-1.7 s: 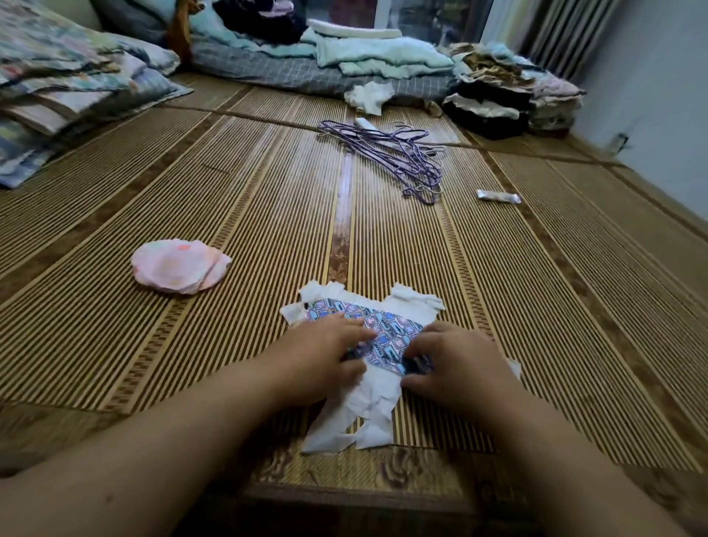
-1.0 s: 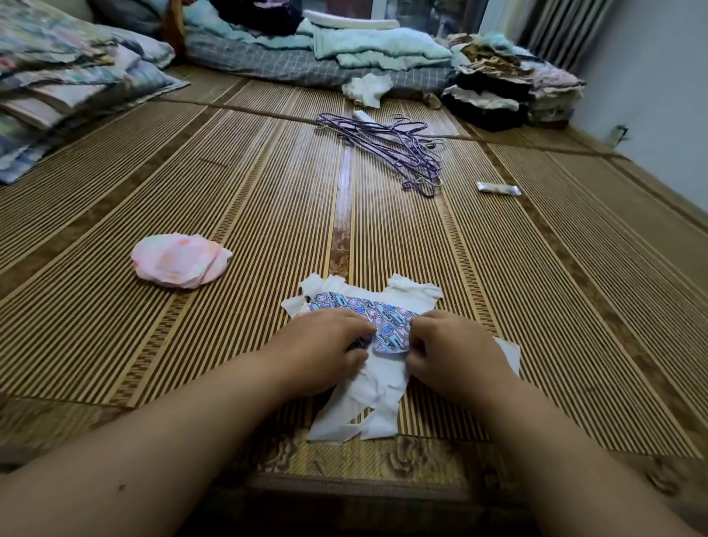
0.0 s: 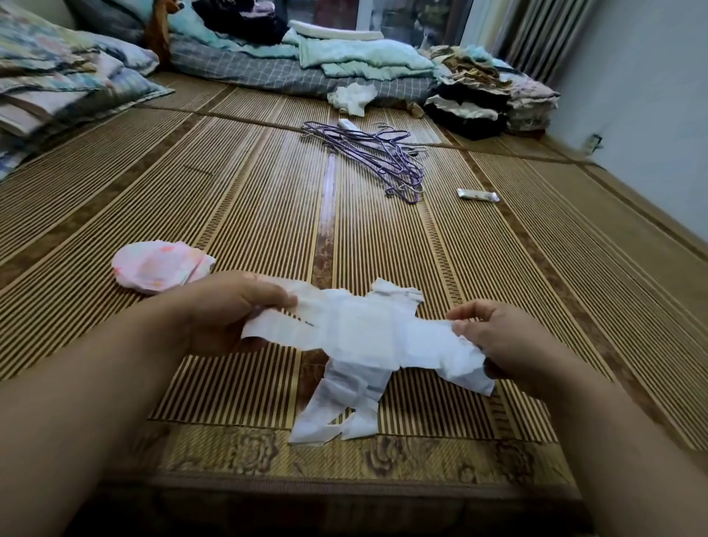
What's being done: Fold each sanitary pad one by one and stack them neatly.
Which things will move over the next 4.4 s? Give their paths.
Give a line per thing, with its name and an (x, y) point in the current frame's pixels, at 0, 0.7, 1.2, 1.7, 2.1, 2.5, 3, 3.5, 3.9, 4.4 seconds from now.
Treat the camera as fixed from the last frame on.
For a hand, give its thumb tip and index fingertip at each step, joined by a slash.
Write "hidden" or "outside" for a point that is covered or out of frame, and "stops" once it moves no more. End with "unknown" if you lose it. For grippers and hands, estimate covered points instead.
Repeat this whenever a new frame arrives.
blue patterned pad: (371, 331) (363, 360) (361, 347) (354, 308) (342, 314) (323, 334) (322, 343) (319, 343) (324, 340) (326, 342)
left hand: (294, 304)/(297, 304) (273, 330)/(273, 332) (267, 325)/(265, 332) (241, 285)/(250, 287) (237, 284)/(244, 287) (240, 296)/(245, 300) (238, 292)/(234, 305) (239, 288)/(234, 300) (330, 306)/(329, 319) (283, 324)/(257, 331)
right hand: (452, 327)/(444, 326) (428, 354)/(432, 363) (439, 334)/(433, 330) (453, 308)/(477, 307) (449, 328)/(446, 337) (451, 320)/(449, 309) (401, 301)/(403, 282) (373, 299)/(366, 286) (394, 301)/(391, 298) (386, 340)/(401, 348)

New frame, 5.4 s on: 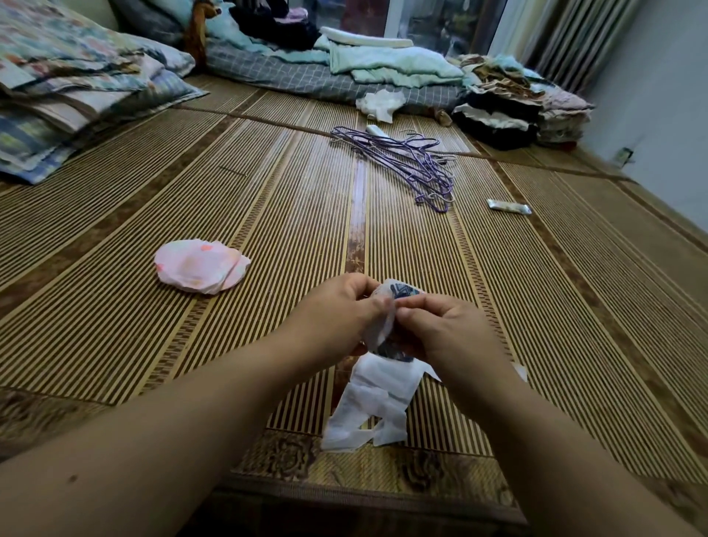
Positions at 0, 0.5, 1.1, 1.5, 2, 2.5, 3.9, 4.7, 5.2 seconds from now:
blue patterned pad: (392, 317) (272, 247) (203, 257) stops
pink and white pad: (383, 379) (383, 379) (383, 379) (383, 379) (402, 350) (422, 331) (386, 293) (391, 377) (389, 375)
left hand: (390, 293)/(396, 301) (249, 248)/(261, 234) (177, 246)/(160, 228) (355, 316)/(358, 287) (383, 357)/(361, 355) (384, 297)/(404, 305) (325, 215)/(339, 213) (283, 353)/(267, 361) (270, 317)/(281, 313)
right hand: (399, 309)/(382, 309) (410, 326)/(402, 299) (449, 338)/(439, 323) (424, 376)/(412, 357) (399, 364)/(396, 362) (419, 353)/(430, 328) (405, 361)/(400, 353) (507, 345)/(508, 356) (514, 345)/(512, 338)

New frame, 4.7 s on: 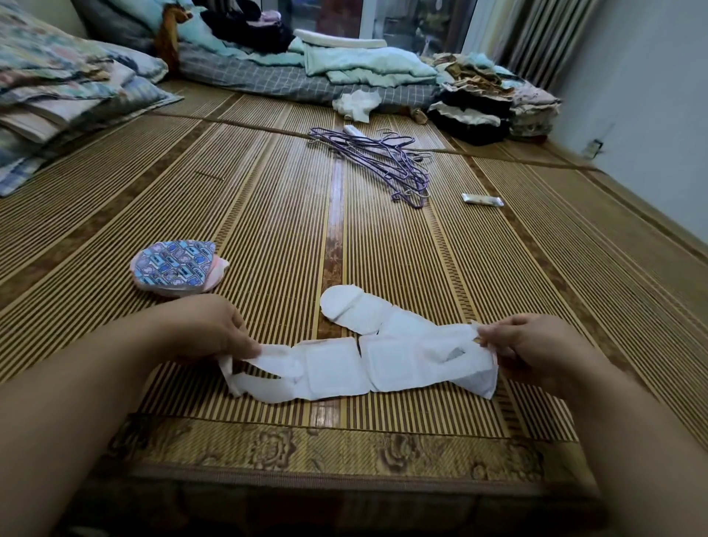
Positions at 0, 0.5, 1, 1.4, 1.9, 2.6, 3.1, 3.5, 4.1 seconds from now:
pink and white pad: (362, 363) (358, 360) (354, 361) (364, 365) (358, 363) (362, 341) (359, 336) (260, 250) (177, 256)
left hand: (263, 350)/(247, 359) (248, 315)/(259, 312) (312, 314)/(318, 300) (370, 331)/(366, 319) (307, 359)/(280, 335) (345, 320)/(345, 328) (377, 325)/(369, 317) (227, 249)/(240, 233) (143, 255)/(139, 239)
right hand: (477, 330)/(479, 341) (484, 329)/(482, 323) (376, 332)/(363, 335) (432, 321)/(418, 314) (403, 361)/(428, 346) (387, 316)/(391, 328) (382, 332)/(350, 319) (371, 323)/(364, 301) (385, 327)/(379, 315)

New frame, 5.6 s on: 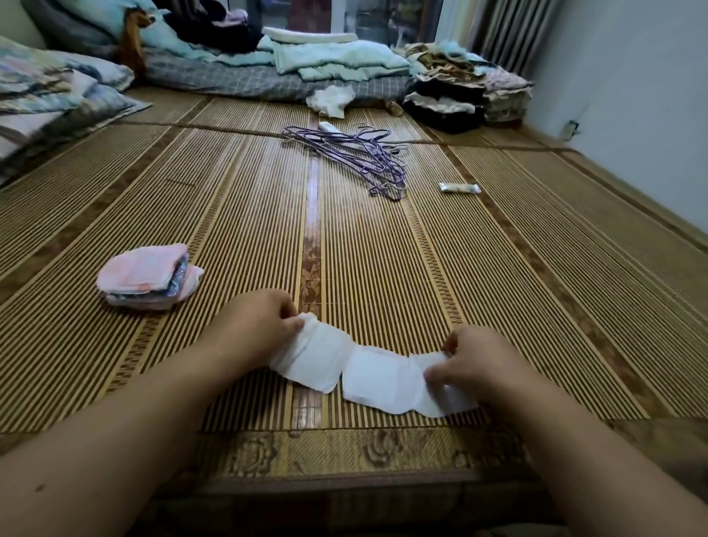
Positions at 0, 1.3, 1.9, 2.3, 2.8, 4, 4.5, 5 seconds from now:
pink and white pad with flower print: (352, 368) (365, 314) (372, 346) (360, 347) (358, 345) (367, 349) (356, 326) (363, 329)
left hand: (306, 315)/(300, 321) (270, 316)/(278, 315) (243, 326)/(259, 313) (261, 311)/(266, 292) (289, 305)/(295, 281) (323, 354)/(310, 318) (351, 314)/(355, 309) (352, 331)/(366, 309)
right hand: (423, 375)/(443, 357) (494, 280)/(458, 274) (478, 298)/(470, 304) (438, 304)/(445, 289) (383, 281)/(374, 301) (400, 346)/(416, 335) (358, 308)/(365, 278) (378, 332)/(359, 274)

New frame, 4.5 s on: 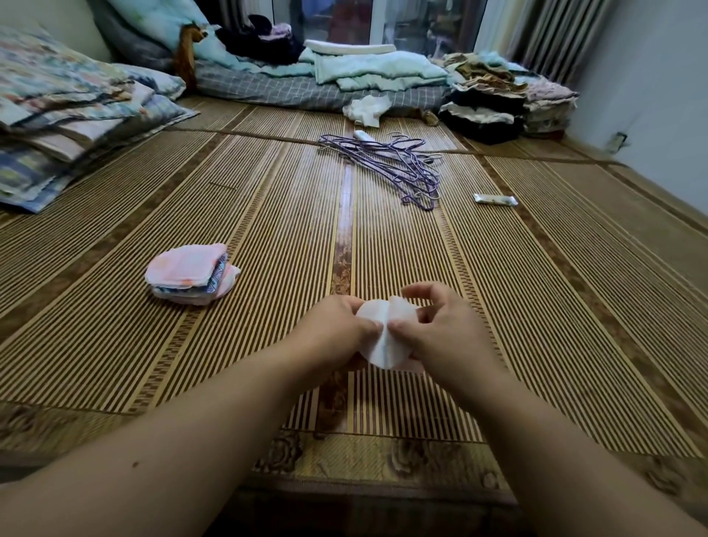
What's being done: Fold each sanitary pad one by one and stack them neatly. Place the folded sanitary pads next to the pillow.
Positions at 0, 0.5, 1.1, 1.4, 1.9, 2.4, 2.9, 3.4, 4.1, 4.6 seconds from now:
blue patterned pad: (195, 289) (195, 289) (195, 289) (195, 289) (195, 289) (196, 297) (188, 304) (260, 255) (371, 316) hidden
pink and white pad: (186, 266) (186, 266) (186, 266) (186, 266) (186, 266) (194, 288) (219, 272) (252, 250) hidden hidden
pink and white pad with flower print: (387, 333) (396, 337) (382, 296) (247, 253) (188, 255) (202, 270) (193, 271) (261, 248) (363, 310) (379, 347)
bunch of folded pink pads: (219, 288) (219, 288) (219, 288) (219, 288) (219, 288) (207, 303) (198, 309) (265, 278) (366, 340) (383, 430)
left hand: (380, 321)/(384, 317) (381, 338)/(396, 318) (347, 300)/(364, 283) (221, 234)/(232, 225) (155, 244)/(157, 241) (195, 256)/(176, 276) (192, 261)/(189, 277) (268, 297)/(264, 246) (365, 358)/(362, 310) (367, 348)/(341, 297)
right hand: (388, 315)/(396, 286) (407, 340)/(390, 282) (401, 317)/(405, 293) (306, 252)/(300, 259) (208, 249)/(210, 255) (202, 266)/(234, 273) (174, 283)/(210, 274) (255, 307)/(266, 260) (360, 367)/(372, 318) (396, 336)/(378, 337)

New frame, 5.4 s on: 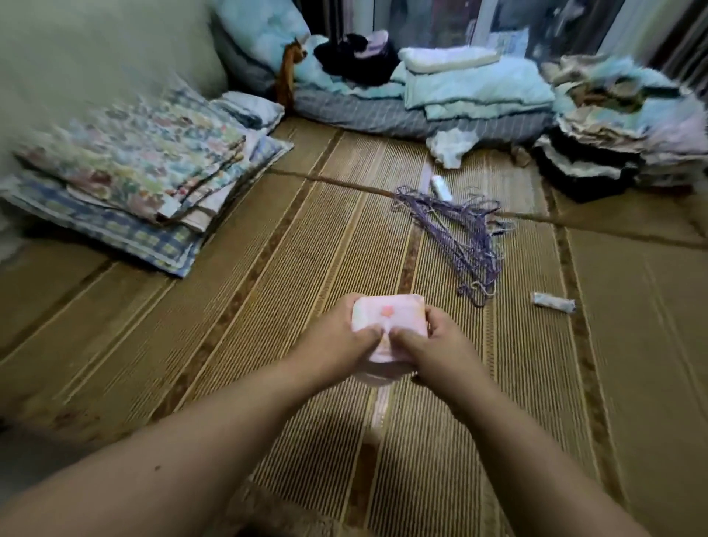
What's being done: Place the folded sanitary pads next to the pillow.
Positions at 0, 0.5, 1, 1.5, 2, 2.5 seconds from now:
pink and white pad with flower print: (388, 323) outside outside outside outside outside
bunch of folded pink pads: (383, 375) hidden outside outside outside outside
left hand: (378, 325)/(370, 297) outside outside outside outside outside
right hand: (393, 328)/(398, 312) outside outside outside outside outside

